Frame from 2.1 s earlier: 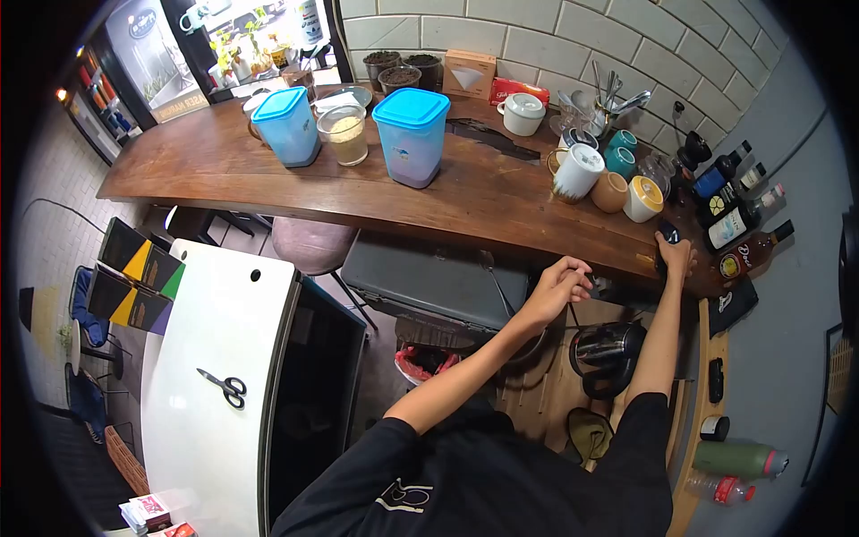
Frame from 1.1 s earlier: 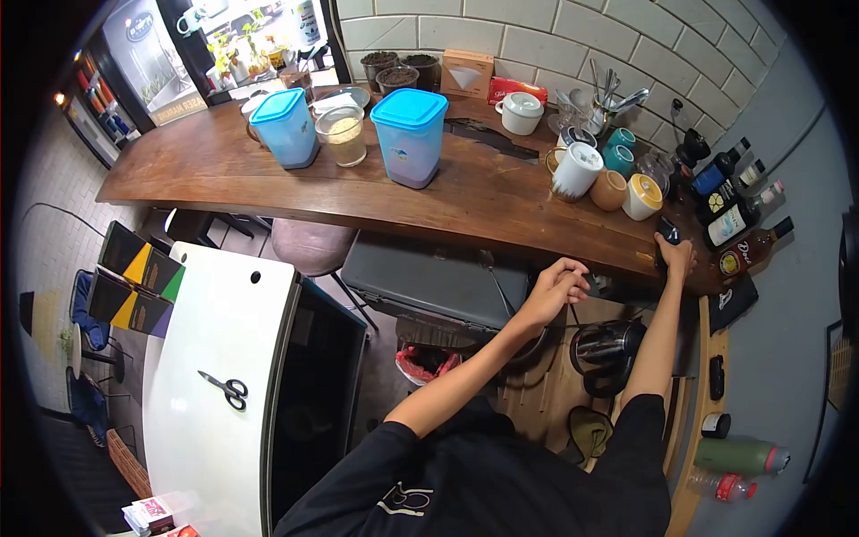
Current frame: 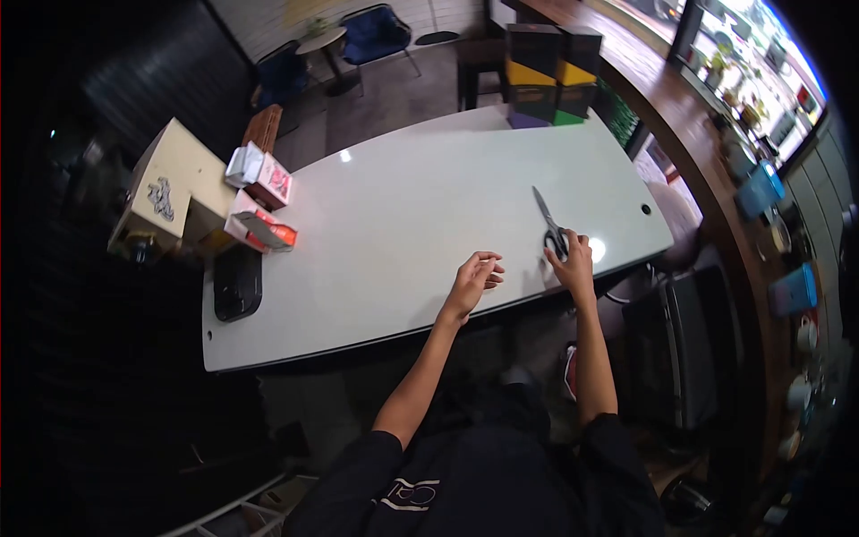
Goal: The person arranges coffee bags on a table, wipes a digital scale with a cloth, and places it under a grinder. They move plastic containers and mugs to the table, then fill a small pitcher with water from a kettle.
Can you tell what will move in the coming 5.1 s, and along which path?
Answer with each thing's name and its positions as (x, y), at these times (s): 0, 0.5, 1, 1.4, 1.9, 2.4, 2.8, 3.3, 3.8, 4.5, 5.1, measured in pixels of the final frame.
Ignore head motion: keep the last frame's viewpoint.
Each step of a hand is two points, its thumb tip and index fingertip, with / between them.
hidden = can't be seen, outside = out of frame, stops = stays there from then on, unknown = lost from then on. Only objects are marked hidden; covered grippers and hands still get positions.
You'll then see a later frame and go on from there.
black-handled scissors: (552, 228) (564, 208) stops
white and red coffee bag: (268, 231) (268, 231) (265, 232) (285, 224) (373, 219) (345, 188) (343, 145) (334, 153) (296, 163) stops
white and red coffee bag: (243, 223) (243, 223) (243, 223) (243, 223) (243, 223) (260, 210) (283, 173) (299, 167) (277, 170) stops
left hand: (491, 257)/(500, 256) (387, 238)/(393, 235) (286, 221)/(250, 243) (286, 224)/(278, 220) (298, 235)/(288, 232) (250, 226)/(250, 223) (278, 189)/(279, 189) (293, 183)/(289, 183) (287, 189)/(286, 192) (314, 205)/(315, 215) (599, 356)/(601, 365)
right hand: (549, 248)/(567, 228) (520, 195)/(526, 185) (418, 215)/(420, 212) (384, 234)/(388, 234) (363, 228)/(370, 217) (335, 199)/(344, 191) (336, 157)/(345, 152) (331, 168)/(340, 161) (296, 180)/(304, 163) (326, 201)/(339, 177) (611, 385)/(619, 381)

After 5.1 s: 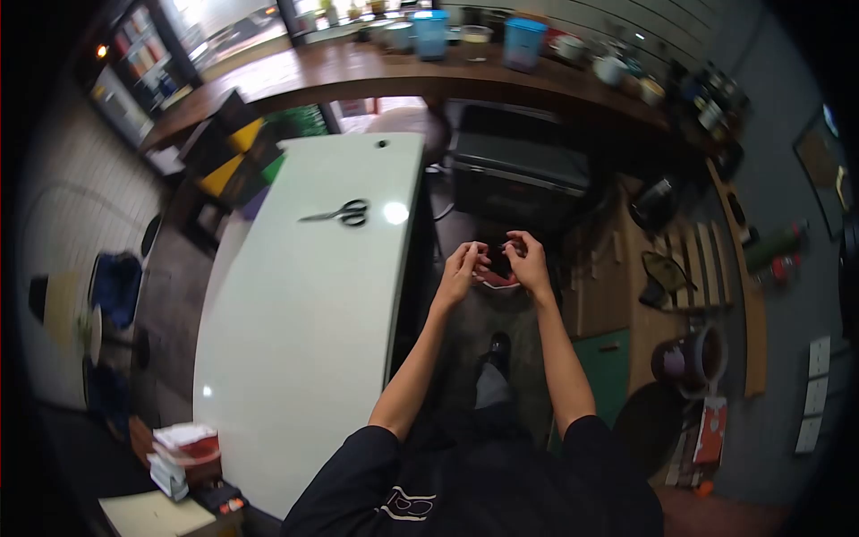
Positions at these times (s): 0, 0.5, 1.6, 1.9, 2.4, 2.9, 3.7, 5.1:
green and gray cloth: (664, 273) (672, 266) (366, 477) (327, 493) (266, 451) (324, 509) (289, 513) (332, 476)
left hand: (474, 241)/(485, 243) (606, 228)/(608, 232) (357, 438)/(351, 439) (325, 463)/(320, 466) (290, 468)/(295, 472) outside (320, 534)/(327, 536) (365, 427)/(366, 435)
right hand: (508, 241)/(508, 232) (652, 284)/(662, 285) (383, 347)/(372, 345) (303, 379)/(306, 375) (254, 424)/(232, 415) (342, 521)/outside (283, 513)/(254, 512) (359, 343)/(359, 313)

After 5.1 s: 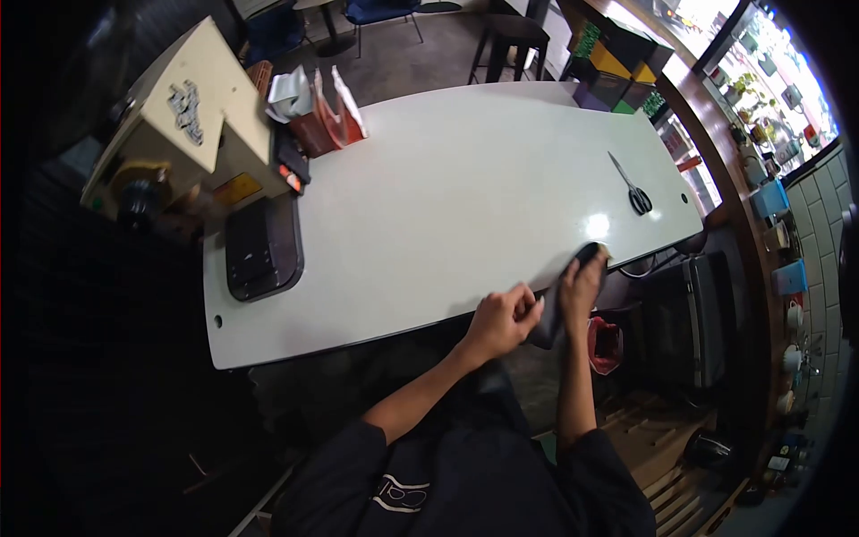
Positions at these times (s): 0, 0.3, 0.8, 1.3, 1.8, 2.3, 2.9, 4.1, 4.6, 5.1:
green and gray cloth: (564, 295) (552, 232) (425, 191) (347, 296) (275, 365) (409, 313) (233, 365) (293, 271) (292, 263) (217, 289)
black digital scale: (255, 247) (255, 247) (255, 247) (255, 247) (255, 247) (255, 247) (255, 247) (255, 250) (249, 248) (222, 281)
left hand: (541, 299)/(526, 303) (499, 219)/(487, 230) (373, 223)/(369, 237) (301, 352)/(303, 365) (228, 412)/(233, 421) (350, 340)/(348, 350) (212, 419)/(218, 424) (233, 237)/(229, 245) (217, 228)/(225, 230) (191, 289)/(207, 274)
right hand: (577, 257)/(601, 247) (539, 191)/(563, 174) (382, 170)/(380, 142) (304, 281)/(300, 246) (267, 383)/(247, 358) (416, 274)/(444, 250) (234, 371)/(212, 359) (259, 242)/(250, 207) (259, 228)/(253, 203) (204, 305)/(178, 286)

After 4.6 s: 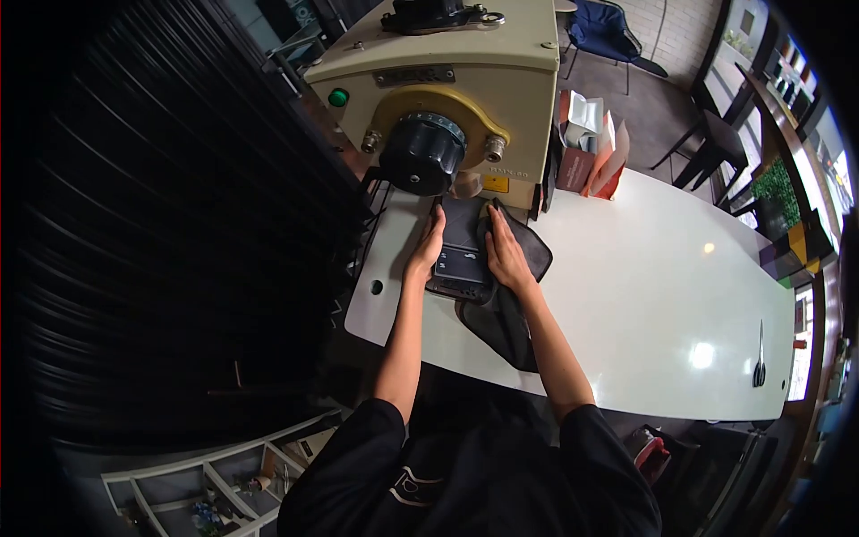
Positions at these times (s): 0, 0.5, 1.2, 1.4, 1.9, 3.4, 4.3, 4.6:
green and gray cloth: (507, 289) (428, 279) (403, 323) (390, 343) (510, 313) (482, 368) (544, 374) (561, 373)
black digital scale: (460, 242) (414, 262) (388, 287) (393, 269) (346, 276) (421, 252) (465, 241) (465, 243)
left hand: (441, 205)/(436, 204) (379, 251)/(399, 240) (349, 264)/(363, 252) (346, 256)/(367, 247) (308, 266)/(336, 255) (388, 221)/(408, 215) (473, 218)/(447, 202) (469, 218)/(444, 205)
right hand: (488, 233)/(494, 204) (395, 282)/(374, 245) (411, 310)/(392, 265) (370, 346)/(355, 316) (515, 259)/(525, 226) (539, 366)/(534, 345) (560, 364)/(580, 354) (574, 368)/(580, 353)

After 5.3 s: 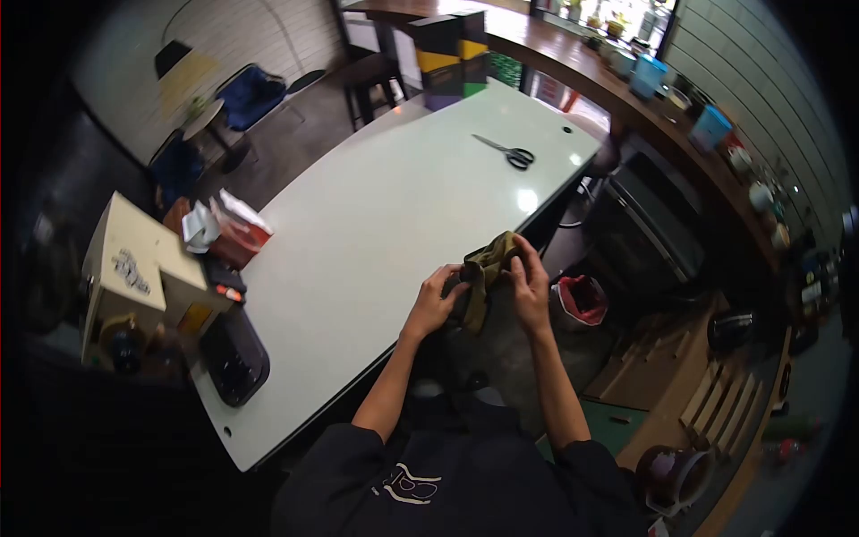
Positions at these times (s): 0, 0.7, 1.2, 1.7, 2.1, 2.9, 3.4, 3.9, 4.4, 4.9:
green and gray cloth: (483, 275) (662, 267) (670, 281) (698, 370) (722, 381) (738, 408) stops
left hand: (471, 282)/(464, 262) (637, 237)/(648, 233) (695, 250)/(687, 253) (700, 338)/(707, 335) (730, 354)/(737, 356) (725, 416)/(735, 421) (725, 387)/(724, 389) (693, 241)/(692, 237) (683, 150)/(684, 155) (684, 121)/(668, 94)
right hand: (514, 256)/(516, 232) (698, 273)/(711, 266) (682, 302)/(679, 298) (718, 390)/(718, 398) (716, 418)/(722, 418) (719, 412)/(727, 422) (726, 387)/(732, 387) (715, 262)/(712, 269) (712, 149)/(728, 148) (699, 140)/(715, 139)

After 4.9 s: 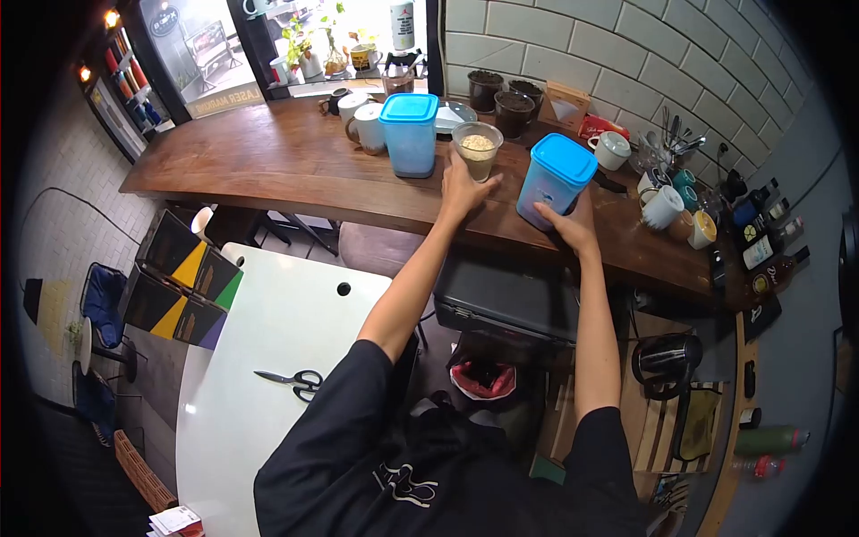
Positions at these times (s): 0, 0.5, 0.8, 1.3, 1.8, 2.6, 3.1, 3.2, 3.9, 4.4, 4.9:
black-handled scissors: (294, 381) (294, 381) (294, 381) (294, 381) (294, 381) (294, 381) (294, 381) (301, 375) (360, 303) (547, 203) (529, 213)
plastic container with blue lid: (554, 181) (528, 188) (329, 311) (227, 506) (205, 479) (236, 327) (233, 312) stops
clear cup of yellow grains: (476, 149) (406, 232) (285, 405) outside (217, 519) (214, 381) (219, 348) stops
plastic container with blue lid: (409, 134) (409, 134) (409, 134) (409, 134) (409, 134) (409, 134) (409, 134) (409, 134) (409, 134) (411, 131) (373, 150)
left hand: (500, 174)/(458, 139) (431, 248)/(387, 220) (308, 402)/(269, 399) outside (227, 512)/(209, 518) (231, 379)/(204, 373) (242, 344)/(219, 337) (244, 347)/(218, 340) (316, 324)/(314, 317) (426, 161)/(385, 120) (391, 180)/(344, 158)
right hand: (536, 203)/(564, 173) (513, 212)/(534, 179) (342, 346)/(327, 296) (248, 520)/(224, 490) (224, 494)/(205, 462) (255, 342)/(240, 317) (281, 335)/(282, 313) (291, 380)/(291, 353) (369, 314)/(370, 301) (548, 205)/(555, 201) (463, 178)/(468, 180)

